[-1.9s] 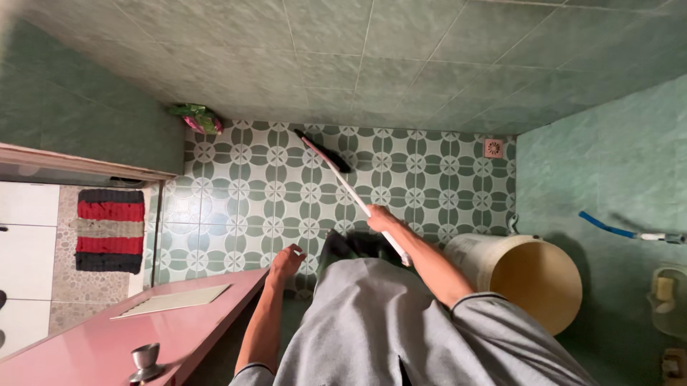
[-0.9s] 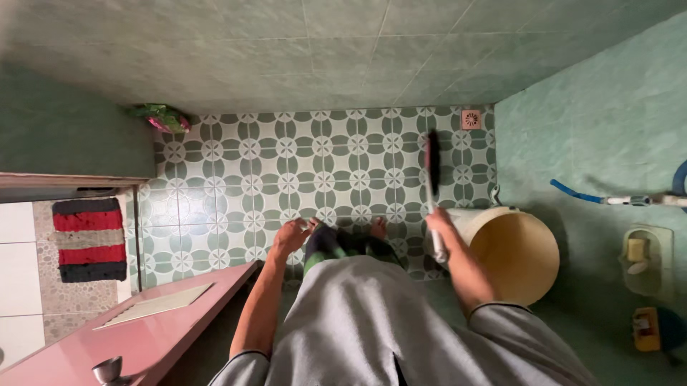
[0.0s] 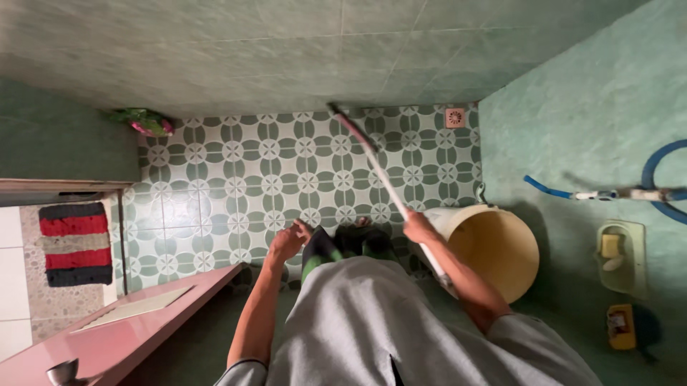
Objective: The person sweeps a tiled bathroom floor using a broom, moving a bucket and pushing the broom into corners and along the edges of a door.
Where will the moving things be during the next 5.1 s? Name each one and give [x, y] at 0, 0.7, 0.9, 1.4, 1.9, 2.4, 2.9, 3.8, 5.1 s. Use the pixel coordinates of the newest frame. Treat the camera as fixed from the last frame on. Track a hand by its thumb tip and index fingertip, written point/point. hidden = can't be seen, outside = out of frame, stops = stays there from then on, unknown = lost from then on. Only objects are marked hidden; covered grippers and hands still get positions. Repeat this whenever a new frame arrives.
broom with white handle and black bristles: [376, 164] [451, 166] [405, 162] [345, 162] [446, 173] [409, 169] [323, 168] [380, 165] [350, 162]
left hand: [307, 234]/[302, 227] [337, 224]/[332, 216] [316, 240]/[310, 234] [302, 245]/[294, 242] [322, 223]/[315, 217] [308, 231]/[302, 225] [290, 244]/[282, 240] [295, 224]/[290, 218] [275, 221]/[271, 215]
right hand: [405, 222]/[400, 208] [443, 200]/[446, 201] [409, 201]/[409, 194] [376, 197]/[370, 192] [450, 216]/[451, 211] [411, 204]/[413, 199] [359, 207]/[354, 199] [389, 197]/[389, 193] [367, 196]/[366, 194]

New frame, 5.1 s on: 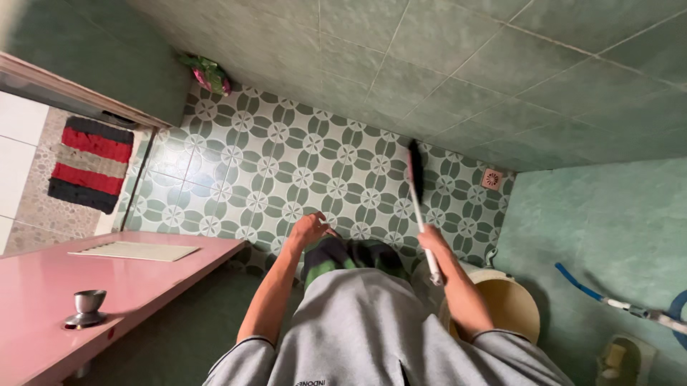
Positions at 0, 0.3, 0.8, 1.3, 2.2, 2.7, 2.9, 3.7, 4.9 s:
broom with white handle and black bristles: [414, 195] [356, 174] [326, 159] [325, 168] [301, 177] [327, 182] [338, 158] [354, 267] [369, 269]
left hand: [331, 225]/[326, 217] [311, 232]/[306, 224] [292, 239]/[286, 233] [295, 240]/[290, 233] [299, 252]/[294, 247] [340, 242]/[335, 242] [364, 250]/[357, 251] [381, 285]/[374, 287] [418, 285]/[414, 289]
right hand: [420, 232]/[418, 230] [370, 211]/[367, 204] [357, 202]/[351, 191] [351, 205]/[347, 200] [346, 211]/[333, 197] [375, 188]/[369, 186] [380, 170]/[371, 167] [396, 245]/[395, 242] [400, 228]/[393, 231]

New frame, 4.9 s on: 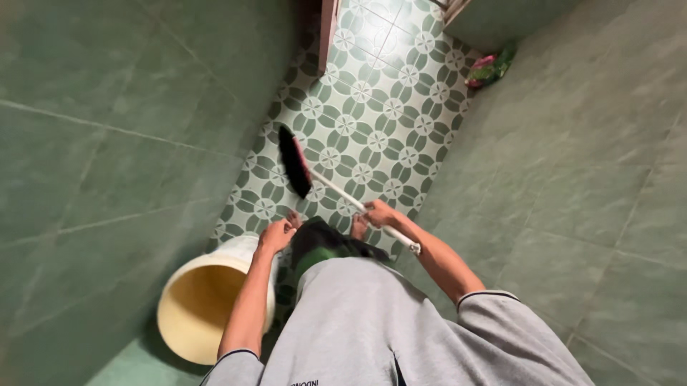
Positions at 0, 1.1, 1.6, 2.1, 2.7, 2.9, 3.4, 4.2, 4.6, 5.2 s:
broom with white handle and black bristles: [320, 179] [287, 238] [337, 188] [313, 206] [285, 248] [307, 221] [401, 170] [346, 183] [268, 227] [360, 184]
left hand: [297, 228]/[291, 224] [285, 278]/[277, 277] [301, 276]/[294, 270] [272, 305]/[263, 301] [291, 302]/[283, 298] [308, 291]/[300, 286] [342, 251]/[333, 246] [260, 275]/[253, 270] [259, 267]/[253, 261] [299, 250]/[295, 240]
right hand: [362, 216]/[355, 210] [334, 256]/[326, 246] [371, 215]/[368, 209] [359, 244]/[355, 231] [332, 263]/[325, 254] [358, 242]/[351, 234] [436, 201]/[429, 197] [380, 228]/[373, 220] [315, 258]/[311, 246] [374, 220]/[372, 218]

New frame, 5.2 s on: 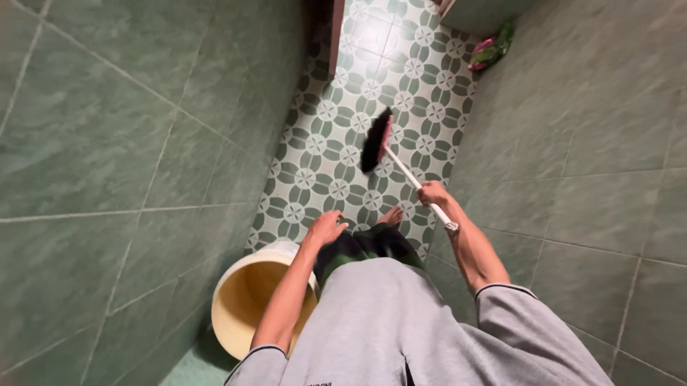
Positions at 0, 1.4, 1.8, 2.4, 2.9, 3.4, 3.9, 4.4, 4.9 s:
broom with white handle and black bristles: [394, 158] [428, 146] [438, 125] [376, 133] [455, 117] [401, 99] [351, 111] [408, 96] [346, 75]
left hand: [346, 225]/[341, 218] [356, 201]/[349, 195] [373, 187]/[366, 181] [356, 196]/[347, 193] [380, 173]/[372, 169] [365, 169]/[357, 164] [322, 151]/[315, 149] [317, 120]/[313, 114] [312, 115]/[307, 109]
right hand: [412, 190]/[410, 189] [442, 177]/[439, 177] [446, 171]/[442, 165] [400, 166]/[394, 163] [463, 154]/[459, 153] [424, 149]/[417, 141] [372, 148]/[368, 144] [410, 131]/[408, 133] [366, 123]/[362, 117]

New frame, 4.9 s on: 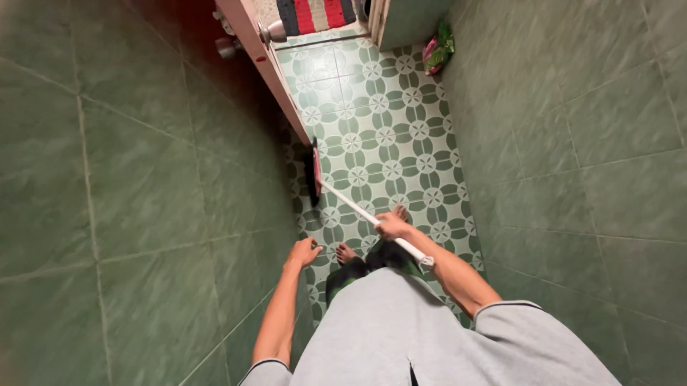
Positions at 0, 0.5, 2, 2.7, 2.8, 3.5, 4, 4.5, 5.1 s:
broom with white handle and black bristles: [335, 192] [385, 164] [415, 101] [366, 112] [374, 106] [352, 88] [322, 103] [374, 94] [315, 98]
pink door with metal knob: [265, 59] [265, 59] [265, 59] [190, 9] [189, 8] [161, 12] [160, 15] [153, 17] [147, 30]
left hand: [325, 247]/[317, 240] [330, 226]/[321, 220] [353, 170]/[345, 167] [301, 102]/[296, 85] [296, 107]/[291, 92] [275, 112]/[269, 99] stops
right hand: [374, 225]/[368, 220] [413, 194]/[411, 195] [435, 136]/[430, 134] [394, 143]/[388, 142] [400, 137]/[396, 139] [376, 127]/[374, 120] [355, 135]/[351, 132] [394, 124]/[392, 127] [346, 127]/[342, 126]

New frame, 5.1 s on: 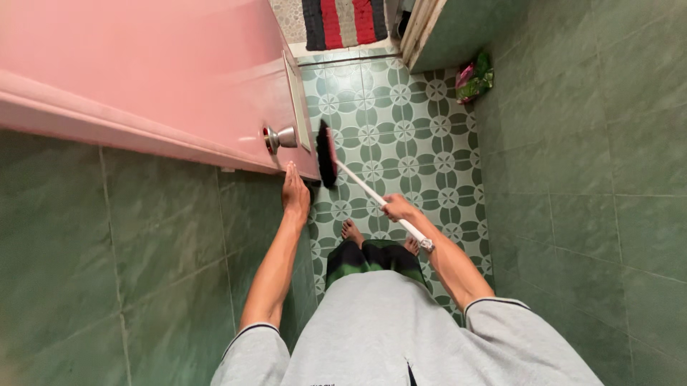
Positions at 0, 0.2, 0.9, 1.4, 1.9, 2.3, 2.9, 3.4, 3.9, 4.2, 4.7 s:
broom with white handle and black bristles: [348, 172] [375, 165] [338, 170] [395, 163] [361, 172] [380, 169] [433, 154] [382, 160] [386, 177] [406, 182] [431, 190]
pink door with metal knob: [172, 80] [175, 86] [176, 81] [176, 76] [183, 79] [191, 80] [191, 83] [201, 75] [202, 62] [201, 62] [210, 57]
left hand: [302, 188]/[296, 171] [302, 186]/[295, 168] [302, 187]/[295, 170] [303, 186]/[297, 169] [307, 190]/[298, 170] [308, 188]/[297, 166] [309, 188]/[298, 167] [311, 191]/[300, 168] [310, 196]/[300, 170] [309, 191]/[301, 169] [318, 200]/[314, 183]
right hand: [378, 207]/[373, 201] [405, 199]/[400, 196] [372, 214]/[367, 204] [409, 205]/[406, 200] [391, 206]/[386, 201] [409, 204]/[404, 200] [453, 189]/[448, 187] [418, 208]/[411, 199] [406, 214]/[400, 210] [421, 219]/[419, 218] [436, 232]/[434, 226]

